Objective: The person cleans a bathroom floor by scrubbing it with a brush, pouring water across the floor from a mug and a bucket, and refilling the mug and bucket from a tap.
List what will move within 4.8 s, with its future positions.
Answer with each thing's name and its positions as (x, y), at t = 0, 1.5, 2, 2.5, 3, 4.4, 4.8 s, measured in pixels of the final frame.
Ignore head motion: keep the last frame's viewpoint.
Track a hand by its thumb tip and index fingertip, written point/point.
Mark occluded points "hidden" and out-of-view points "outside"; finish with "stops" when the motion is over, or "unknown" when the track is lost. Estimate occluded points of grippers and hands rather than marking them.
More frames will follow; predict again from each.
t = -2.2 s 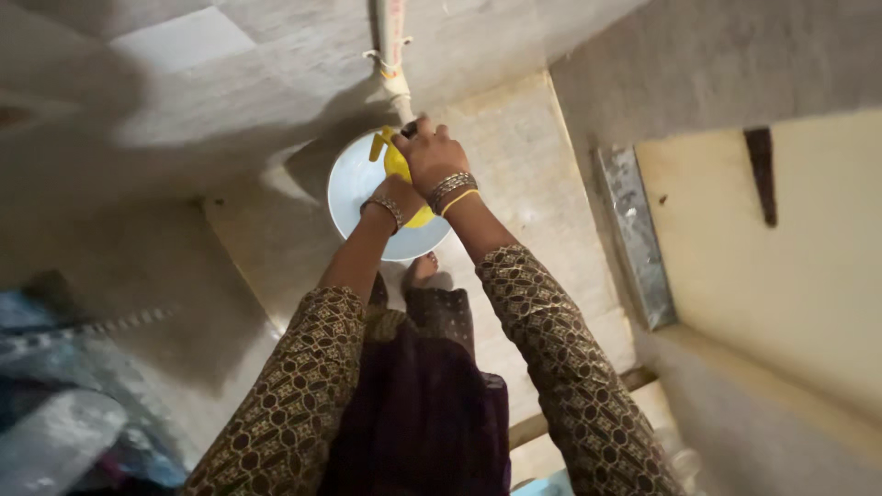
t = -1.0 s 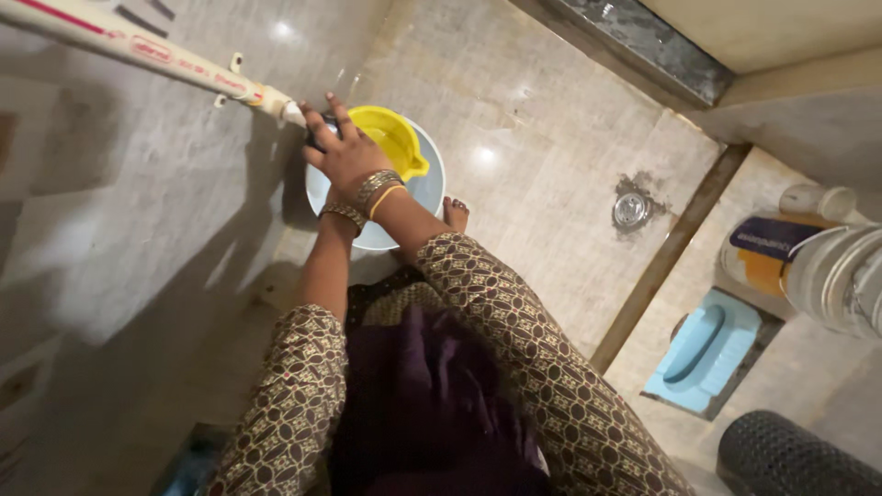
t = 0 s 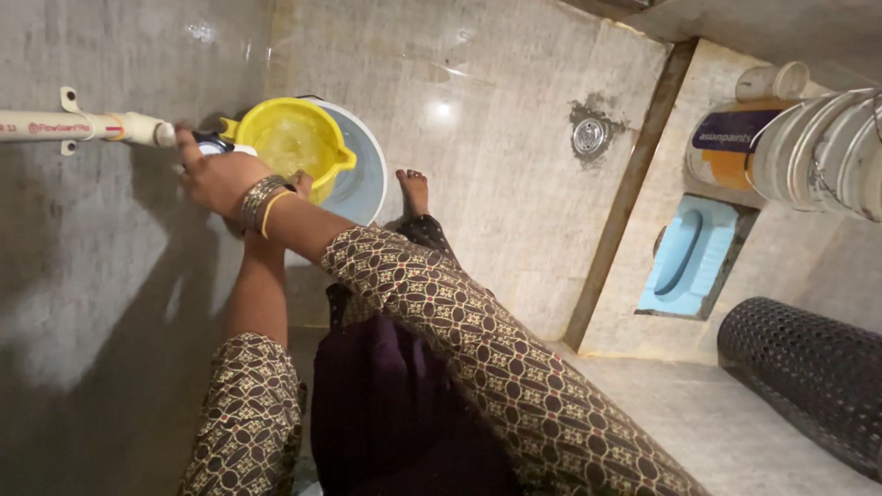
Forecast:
yellow plastic mug: (294, 146) (526, 262) (535, 327) (533, 395) (482, 384) (377, 185) (277, 169)
black and white tap knob: (207, 149) (181, 151) (181, 151) (181, 151) (181, 151) (181, 151) (196, 140)
left hand: (298, 183)/(293, 169) (500, 293)/(495, 287) (548, 287)/(559, 273) (522, 309)/(517, 304) (502, 273)/(500, 265) (294, 192)/(283, 153) (222, 137)/(203, 134)
right hand: (202, 183)/(180, 153) (547, 281)/(551, 265) (525, 352)/(526, 346) (550, 403)/(551, 399) (486, 403)/(493, 400) (378, 233)/(378, 227) (280, 212)/(282, 212)

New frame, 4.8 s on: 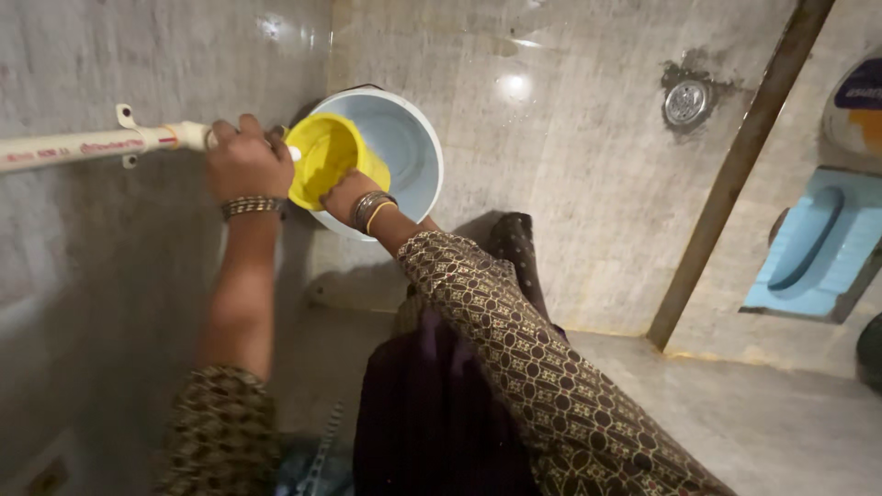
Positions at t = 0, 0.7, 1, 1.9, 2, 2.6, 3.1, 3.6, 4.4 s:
yellow plastic mug: (332, 161) (328, 162) (332, 161) (338, 161) (340, 161) (342, 168) (332, 169) (467, 210) (616, 398)
black and white tap knob: (248, 142) (244, 147) (240, 148) (238, 150) (239, 150) (249, 148) (254, 140) (253, 145) (250, 160)
left hand: (274, 136)/(256, 134) (282, 144)/(235, 160) (281, 135)/(256, 174) (282, 136)/(252, 169) (282, 137)/(253, 170) (294, 155)/(238, 153) (265, 137)/(254, 128) (264, 154)/(251, 129) (521, 296)/(518, 279)
right hand: (336, 204)/(338, 204) (331, 207)/(334, 207) (338, 206)/(341, 207) (345, 204)/(349, 207) (347, 205)/(350, 208) (348, 209)/(353, 212) (342, 213)/(345, 215) (461, 243)/(455, 231) (597, 406)/(604, 404)

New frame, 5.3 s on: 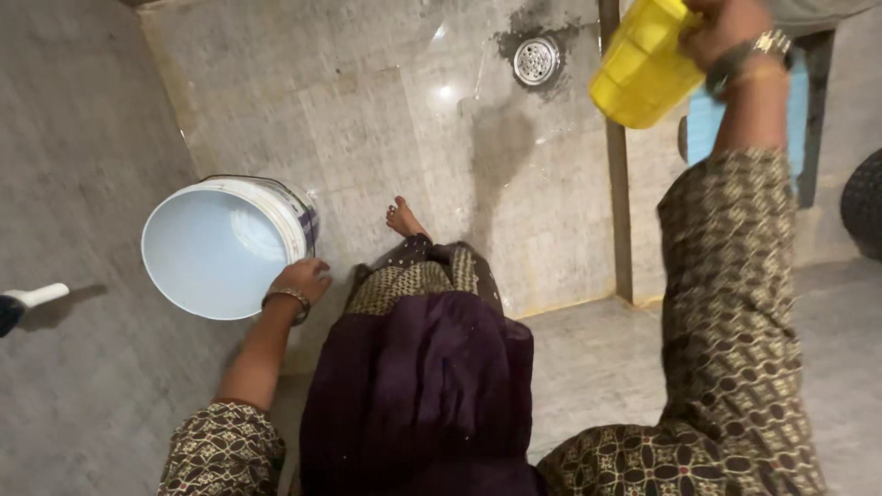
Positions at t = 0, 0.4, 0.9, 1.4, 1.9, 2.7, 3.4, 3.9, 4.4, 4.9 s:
yellow plastic mug: (646, 62) (588, 213) (672, 44) (215, 237) (133, 279) (134, 263) (152, 253) (149, 257) (199, 260) (60, 133)
black and white tap knob: (6, 314) (6, 314) (6, 314) (6, 314) outside outside outside outside (9, 297) (15, 307)
left hand: (328, 280)/(323, 271) (367, 259)/(360, 250) (349, 279)/(339, 270) (113, 308)/(55, 295) (54, 284)/(9, 285) outside/(11, 304) (4, 274)/(16, 300) (64, 282)/(32, 293) (75, 276)/(71, 275) (86, 290)/(80, 294)
right hand: (681, 47)/(679, 20) (612, 198)/(601, 182) outside (241, 267)/(247, 255) (163, 303)/(170, 298) (155, 292)/(165, 289) (170, 282)/(179, 279) (167, 281)/(177, 278) (219, 271)/(221, 267) (68, 153)/(76, 144)

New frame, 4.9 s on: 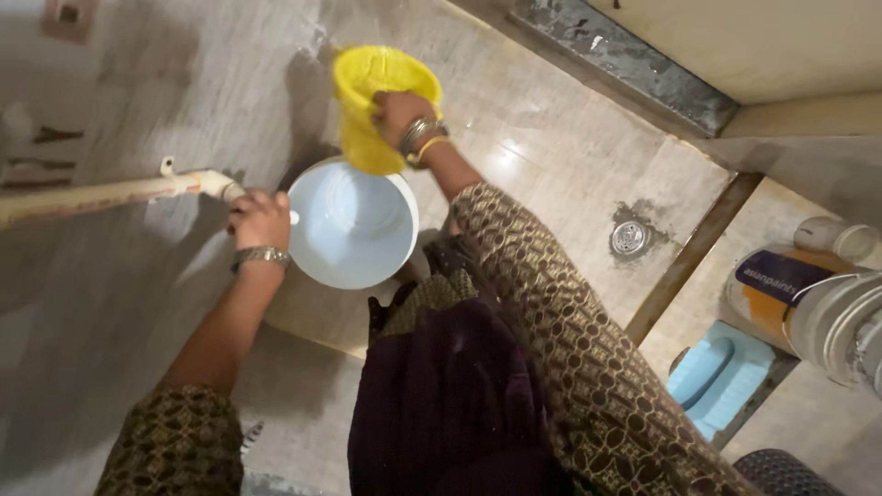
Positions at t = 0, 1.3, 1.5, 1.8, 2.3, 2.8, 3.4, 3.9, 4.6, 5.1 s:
yellow plastic mug: (382, 107) (517, 292) (585, 292) (641, 252) (426, 212) (318, 220) (315, 200) (342, 211) (345, 214) (347, 218)
left hand: (273, 207)/(265, 205) (497, 199)/(486, 195) (546, 235)/(529, 229) (623, 190)/(633, 175) (360, 174)/(352, 148) (277, 221)/(271, 205) (276, 219)/(228, 204) (270, 212)/(224, 228) (262, 194)/(249, 238) (273, 215)/(239, 222)
right hand: (376, 126)/(380, 119) (537, 268)/(530, 259) (621, 262)/(614, 253) (629, 273)/(632, 263) (409, 242)/(406, 228) (301, 253)/(295, 248) (302, 240)/(299, 237) (325, 247)/(324, 244) (331, 250)/(329, 247) (333, 252)/(331, 249)

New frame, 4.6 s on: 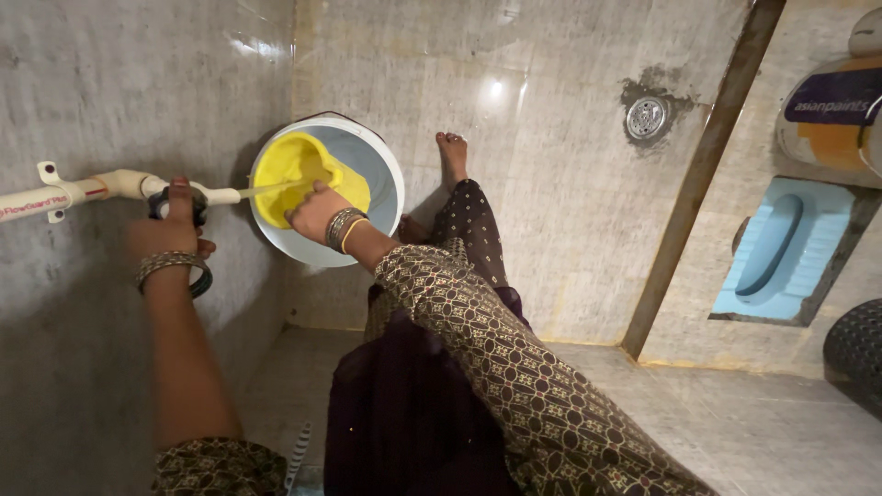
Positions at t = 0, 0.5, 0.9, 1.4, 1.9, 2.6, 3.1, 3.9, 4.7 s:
yellow plastic mug: (305, 180) (308, 184) (313, 189) (386, 211) (693, 142) (846, 153) (844, 65) (877, 129) (828, 262)
left hand: (185, 178)/(196, 233) (212, 199)/(182, 220) (195, 212)/(181, 188) (230, 215)/(228, 200) (511, 239)/(501, 229) (527, 218)/(515, 207) (563, 226)/(548, 218) (547, 241)/(534, 234) (531, 231)/(515, 223)
right hand: (303, 224)/(302, 222) (306, 225)/(305, 223) (311, 230)/(309, 229) (407, 248)/(393, 236) (690, 143)/(673, 131) (867, 147)/(852, 130) (855, 87)/(832, 77) outside/(863, 115) (832, 280)/(823, 266)

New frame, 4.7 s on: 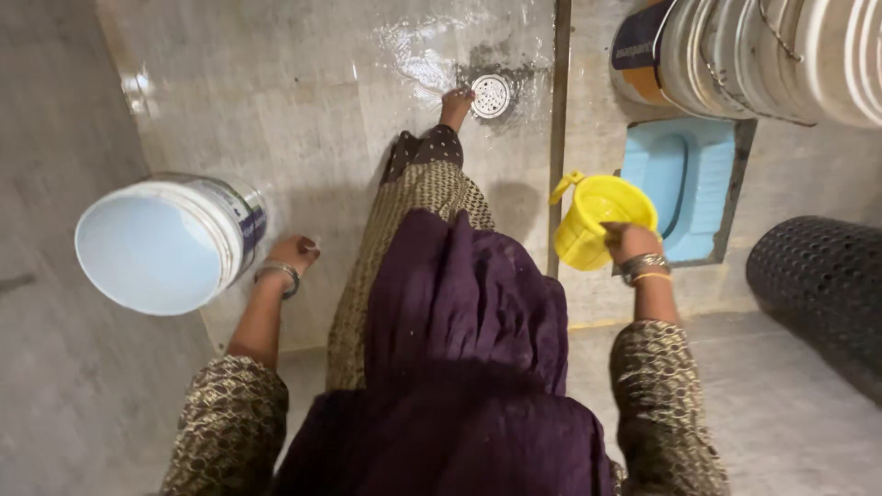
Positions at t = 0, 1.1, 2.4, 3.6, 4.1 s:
yellow plastic mug: (604, 222) (583, 221) (205, 247) (76, 267) (63, 260)
left hand: (317, 252)/(310, 245) (293, 170)/(286, 163) (97, 345)/(48, 339) outside outside
right hand: (607, 240)/(603, 227) (583, 211)/(577, 208) (222, 266)/(224, 263) (90, 299)/(100, 294) (79, 288)/(89, 280)

